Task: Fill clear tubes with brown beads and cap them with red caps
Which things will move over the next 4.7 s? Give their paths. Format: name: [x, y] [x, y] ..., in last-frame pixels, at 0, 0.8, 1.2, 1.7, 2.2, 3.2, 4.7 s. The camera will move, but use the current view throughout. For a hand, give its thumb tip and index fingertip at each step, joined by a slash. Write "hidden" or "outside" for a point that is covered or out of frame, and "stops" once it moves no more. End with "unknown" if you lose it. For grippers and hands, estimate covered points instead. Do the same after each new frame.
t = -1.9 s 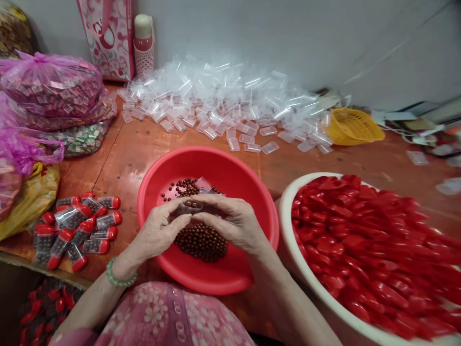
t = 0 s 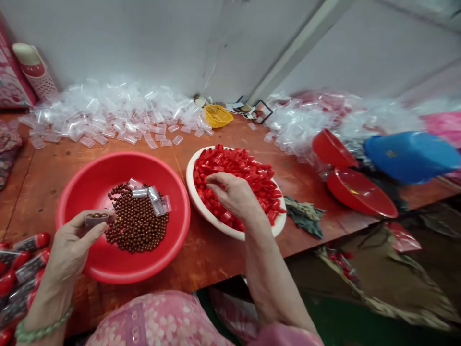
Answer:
clear tube of brown beads: [96, 220] [106, 221] [108, 222] [112, 222] [103, 228] [116, 223] [126, 235]
red flip-top cap: hidden hidden hidden [228, 159] [200, 170] [214, 166] [122, 226]
left hand: [108, 223]/[108, 215] [118, 222]/[117, 218] [120, 222]/[120, 218] [123, 224]/[123, 220] [116, 225]/[117, 222] [128, 224]/[128, 221] [133, 239]/[132, 241]
right hand: [208, 186]/[203, 185] [214, 153]/[228, 150] [218, 163]/[220, 161] [223, 164]/[222, 158] [192, 176]/[190, 167] [207, 172]/[212, 157] [128, 230]/[122, 230]

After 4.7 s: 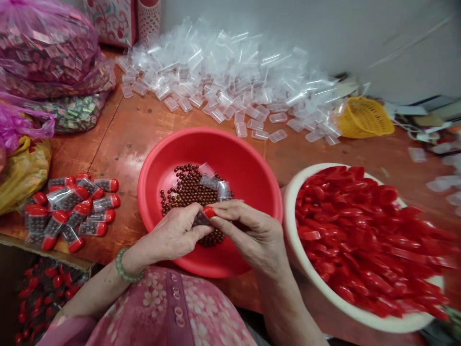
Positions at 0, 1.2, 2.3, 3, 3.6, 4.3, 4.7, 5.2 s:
clear tube of brown beads: [201, 219] [192, 210] [192, 206] [192, 206] [194, 209] [201, 217] [193, 217] [191, 217]
red flip-top cap: [209, 211] [200, 203] [203, 199] [203, 200] [204, 197] [210, 201] [210, 205] [208, 207]
left hand: [210, 228]/[205, 228] [212, 225]/[205, 219] [210, 216]/[203, 213] [214, 215]/[208, 213] [202, 193]/[206, 211] [205, 198]/[213, 229] [203, 197]/[207, 220] [201, 196]/[209, 218]
right hand: [214, 219]/[210, 216] [205, 221]/[200, 202] [213, 212]/[210, 210] [212, 211]/[210, 207] [202, 217]/[213, 203] [194, 233]/[215, 198] [228, 218]/[218, 207] [222, 214]/[224, 188]

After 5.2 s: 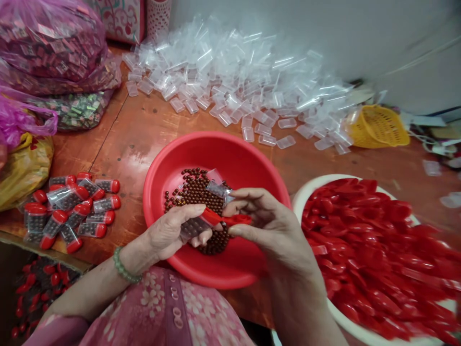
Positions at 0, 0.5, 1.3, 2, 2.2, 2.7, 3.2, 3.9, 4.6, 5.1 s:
clear tube of brown beads: [194, 227] [195, 226] [195, 216] [194, 216] [195, 215] [195, 217] [198, 219] [197, 218] [196, 219] [192, 216]
red flip-top cap: [212, 217] [213, 210] [205, 202] [201, 201] [202, 200] [204, 201] [204, 206] [202, 203] [200, 207] [196, 197]
left hand: [206, 206]/[213, 229] [208, 205]/[212, 231] [186, 189]/[203, 232] [185, 184]/[202, 228] [186, 185]/[201, 228] [188, 185]/[203, 225] [197, 190]/[208, 202] [193, 188]/[207, 197] [191, 189]/[205, 197] [189, 181]/[207, 191]
right hand: [227, 226]/[230, 198] [208, 219]/[204, 196] [208, 209]/[211, 193] [178, 234]/[199, 187] [183, 227]/[197, 187] [205, 207]/[202, 197] [205, 214]/[200, 207] [202, 211]/[196, 202] [203, 214]/[196, 208] [176, 229]/[192, 186]

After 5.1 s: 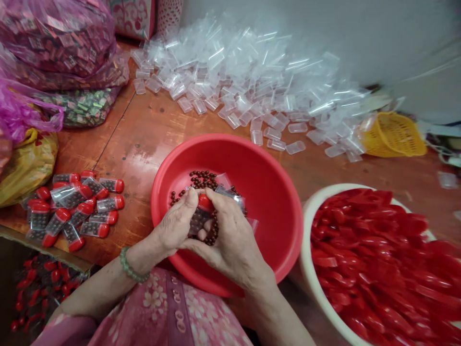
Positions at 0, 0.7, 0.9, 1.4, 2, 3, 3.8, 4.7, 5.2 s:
clear tube of brown beads: [200, 221] [199, 228] [195, 225] [195, 220] [195, 219] [208, 215] [206, 217] [198, 213] [194, 210]
red flip-top cap: [205, 202] [202, 211] [198, 209] [200, 203] [198, 201] [211, 202] [207, 202] [205, 199] [197, 198]
left hand: [199, 186]/[215, 196] [199, 188]/[216, 196] [195, 192]/[210, 194] [196, 185]/[219, 209] unknown
right hand: [182, 234]/[201, 191] [188, 235]/[197, 198] [185, 231]/[194, 193] [186, 228]/[196, 195] [186, 229]/[196, 190] [197, 224]/[207, 192] [193, 226]/[204, 195] [214, 225]/[206, 193] [189, 226]/[196, 191]

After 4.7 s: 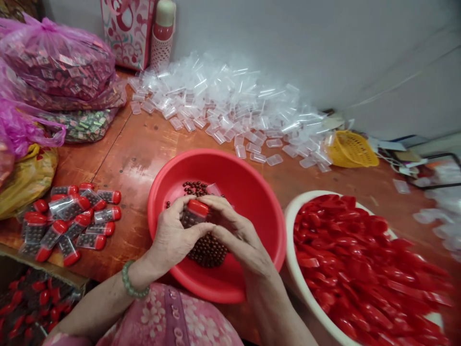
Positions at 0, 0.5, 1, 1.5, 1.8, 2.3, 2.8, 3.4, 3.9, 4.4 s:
clear tube of brown beads: [192, 219] [188, 219] [185, 224] [112, 214] [72, 208] [74, 214] stops
red flip-top cap: [198, 207] [191, 207] [188, 211] [117, 204] [77, 200] [87, 204] stops
clear plastic tube: hidden hidden hidden [217, 198] [212, 199] [204, 179] [182, 230] [192, 224] [197, 223] [198, 219]
clear plastic tube: [229, 210] [229, 210] [229, 210] [229, 210] [229, 210] [229, 210] [229, 210] [229, 210] [230, 211] [218, 205]
left hand: [215, 224]/[201, 199] [206, 218]/[195, 203] [203, 221]/[196, 209] unknown
right hand: [206, 229]/[199, 201] [185, 233]/[190, 199] [184, 236]/[187, 204] [222, 203]/[216, 198] [213, 201]/[208, 192] [198, 175]/[204, 175] [174, 226]/[185, 225] [183, 220]/[185, 220] [226, 208]/[226, 209] [214, 214]/[213, 201]

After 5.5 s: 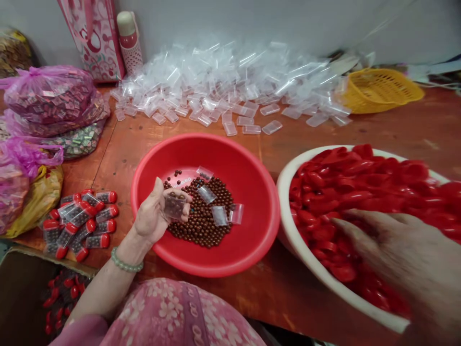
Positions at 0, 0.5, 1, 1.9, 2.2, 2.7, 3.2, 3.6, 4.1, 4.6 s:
clear plastic tube: [174, 205] [175, 204] [177, 208] [178, 211] [177, 207] [170, 202] [173, 204] [168, 204] [165, 197] [170, 204]
red flip-top cap: hidden hidden [285, 210] [196, 218] [192, 214] [182, 204] [187, 208] [182, 204] [179, 195] [187, 183]
left hand: [165, 177]/[189, 203] [157, 177]/[192, 195] [173, 198]/[192, 198] [198, 234]/[192, 205] [196, 224]/[190, 203] [187, 209]/[183, 197] [186, 211]/[189, 203] [171, 196]/[183, 199] [164, 188]/[180, 193] [166, 188]/[182, 193]

